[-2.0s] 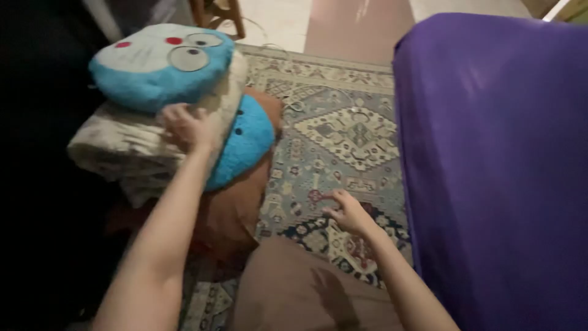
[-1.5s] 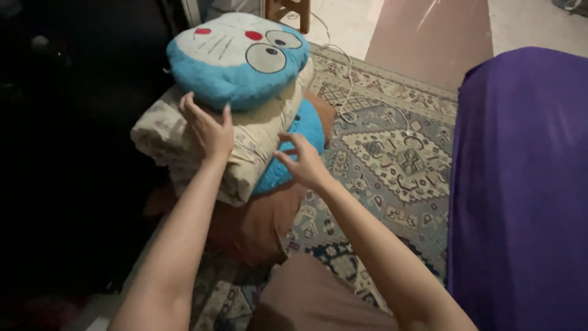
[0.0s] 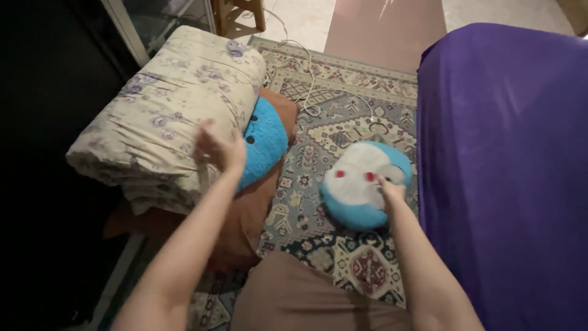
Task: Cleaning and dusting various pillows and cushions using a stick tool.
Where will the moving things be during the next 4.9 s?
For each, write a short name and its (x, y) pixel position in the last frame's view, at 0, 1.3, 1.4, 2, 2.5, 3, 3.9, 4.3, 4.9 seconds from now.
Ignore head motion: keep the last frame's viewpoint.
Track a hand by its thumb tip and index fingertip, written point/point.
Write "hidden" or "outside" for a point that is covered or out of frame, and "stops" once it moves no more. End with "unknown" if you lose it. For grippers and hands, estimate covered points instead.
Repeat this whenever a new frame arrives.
blue Doraemon face cushion: (365, 184) (404, 186) stops
folded cream floral blanket: (173, 115) (196, 104) (208, 107) (335, 170) (385, 174) stops
fuzzy blue plush cushion: (262, 143) (273, 129) (265, 184) (287, 185) (304, 185) (304, 185) hidden hidden hidden
brown pillow: (241, 213) (241, 213) (241, 213) (241, 213) (241, 213) (233, 116) outside outside outside
left hand: (237, 131)/(208, 121) (220, 131)/(229, 133) (235, 131)/(241, 141) (337, 250)/(341, 246) (211, 228)/(204, 250) (251, 106)/(258, 104) outside (466, 258)/(437, 267) (491, 300)/(479, 278)
right hand: (376, 176)/(383, 179) (257, 131)/(242, 142) (268, 122)/(257, 131) (384, 234)/(392, 239) (316, 219)/(328, 181) (357, 216)/(369, 195) outside outside outside

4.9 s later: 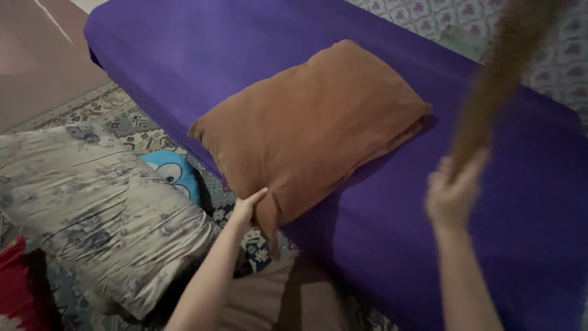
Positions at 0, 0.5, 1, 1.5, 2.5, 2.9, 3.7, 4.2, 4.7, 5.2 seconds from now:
brown pillow: (308, 133) (304, 134) (302, 133) (296, 131) (303, 127) (303, 128) (304, 123) (304, 131) stops
stick broom: (496, 78) (411, 68) (449, 68) (430, 66) (249, 87) (277, 123) (235, 153) (443, 109) (344, 110) (483, 133)
left hand: (265, 190)/(256, 182) (265, 191)/(259, 188) (262, 192)/(261, 190) (258, 191)/(253, 188) (261, 190)/(260, 190) (261, 190)/(255, 189) (257, 192)/(252, 192) (261, 194)/(257, 192) (245, 173)/(263, 185) (241, 164)/(250, 173)
right hand: (446, 159)/(484, 140) (391, 149)/(411, 128) (422, 134)/(444, 116) (405, 135)/(414, 130) (296, 186)/(309, 173) (334, 186)/(343, 182) (303, 176)/(310, 164) (434, 151)/(444, 161) (391, 180)/(400, 180) (455, 177)/(483, 173)

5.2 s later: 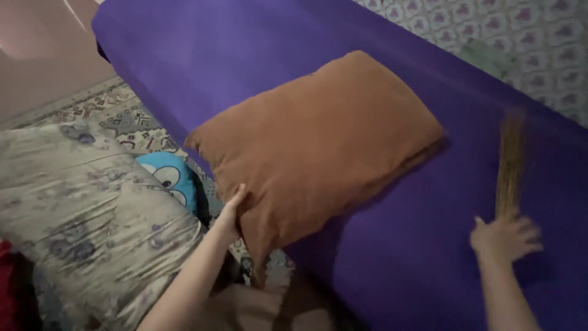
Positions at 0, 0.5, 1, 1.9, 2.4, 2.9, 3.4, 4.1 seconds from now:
brown pillow: (317, 152) (302, 142) (206, 78) (214, 27) (210, 34) (216, 41) (232, 31) (232, 31)
stick broom: (510, 170) (502, 164) (502, 164) (502, 164) (502, 164) (358, 105) (247, 59) (294, 2)
left hand: (247, 187)/(255, 193) (235, 161)/(245, 165) (98, 106)/(121, 118) (179, 136)/(164, 150) (188, 126)/(155, 136) (194, 133)/(159, 133) (143, 157)/(144, 168) (180, 129)/(179, 140)
right hand: (477, 217)/(509, 215) (386, 155)/(371, 163) (312, 75)/(308, 80) (356, 166)/(370, 171) unknown

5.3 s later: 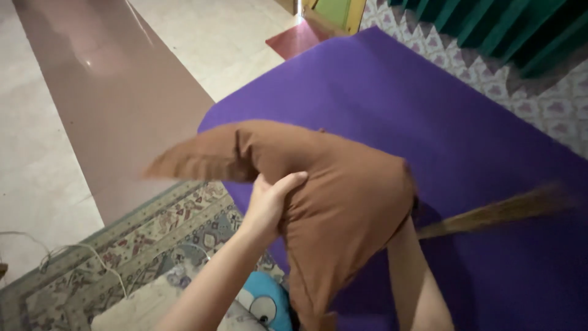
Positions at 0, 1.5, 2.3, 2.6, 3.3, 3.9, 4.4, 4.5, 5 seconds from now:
brown pillow: (317, 193) (358, 78) (375, 90) stops
red floral pillow: hidden hidden outside outside outside outside outside outside (237, 208)
left hand: (300, 173)/(298, 160) (291, 158)/(286, 165) (229, 242)/(211, 235) outside outside outside outside outside (266, 292)/(252, 271)
right hand: (402, 179)/(424, 198) (337, 137)/(340, 138) (250, 230)/(256, 213) outside/(154, 315) outside outside outside outside (317, 169)/(295, 164)

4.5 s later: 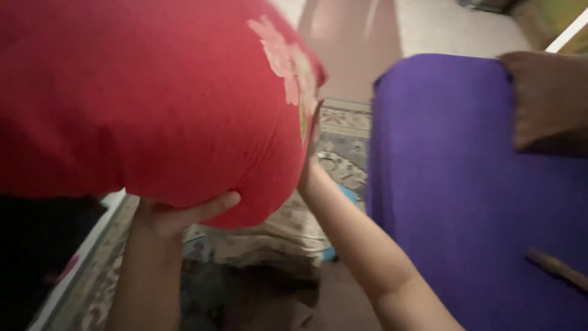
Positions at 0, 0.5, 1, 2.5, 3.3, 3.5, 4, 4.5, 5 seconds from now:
red floral pillow: (165, 106) (407, 160) (400, 207) (409, 166) (390, 181) (387, 150) (283, 196) (283, 183) (282, 182)
stick broom: (560, 269) (560, 269) outside outside (517, 193) (564, 167) (381, 133) (288, 179) (320, 170)
left hand: (208, 178)/(210, 136) (380, 224)/(372, 209) (371, 270)/(358, 261) (363, 204)/(357, 184) (344, 221)/(332, 203) (346, 160)/(341, 149) (229, 233)/(209, 231) (237, 217)/(227, 222) (236, 217)/(226, 223)
right hand: (327, 113)/(283, 98) (473, 199)/(456, 181) (585, 316)/(546, 323) (481, 218)/(486, 210) (435, 241)/(443, 236) (452, 221)/(453, 222) (375, 212)/(375, 208) (323, 217)/(331, 206) (335, 230)/(341, 226)

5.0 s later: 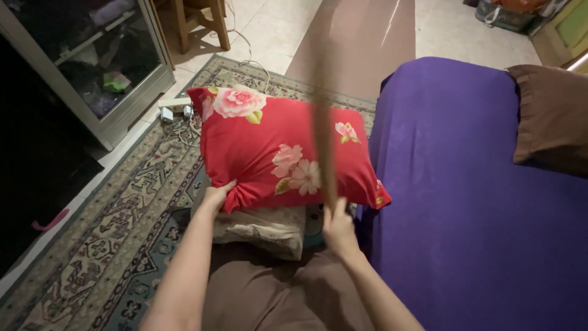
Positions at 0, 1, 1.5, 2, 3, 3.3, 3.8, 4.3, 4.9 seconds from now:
red floral pillow: (285, 152) (285, 153) (281, 151) (279, 157) (279, 156) (280, 154) (316, 112) (395, 115) outside
stick broom: (323, 120) (238, 170) (341, 148) (264, 130) (263, 150) (383, 163) (366, 180) (380, 192) (418, 221)
left hand: (235, 181)/(225, 187) (237, 185)/(231, 187) (235, 183)/(225, 191) (231, 185)/(221, 191) (232, 188)/(221, 198) (235, 189)/(220, 198) (291, 108)/(289, 105) (418, 131)/(405, 140) (490, 224)/(481, 212)
right hand: (332, 201)/(339, 197) (278, 216)/(284, 212) (350, 203)/(359, 204) (298, 185)/(290, 177) (304, 228)/(311, 219) (363, 221)/(371, 225) (351, 230)/(364, 223) (402, 254)/(342, 249) outside

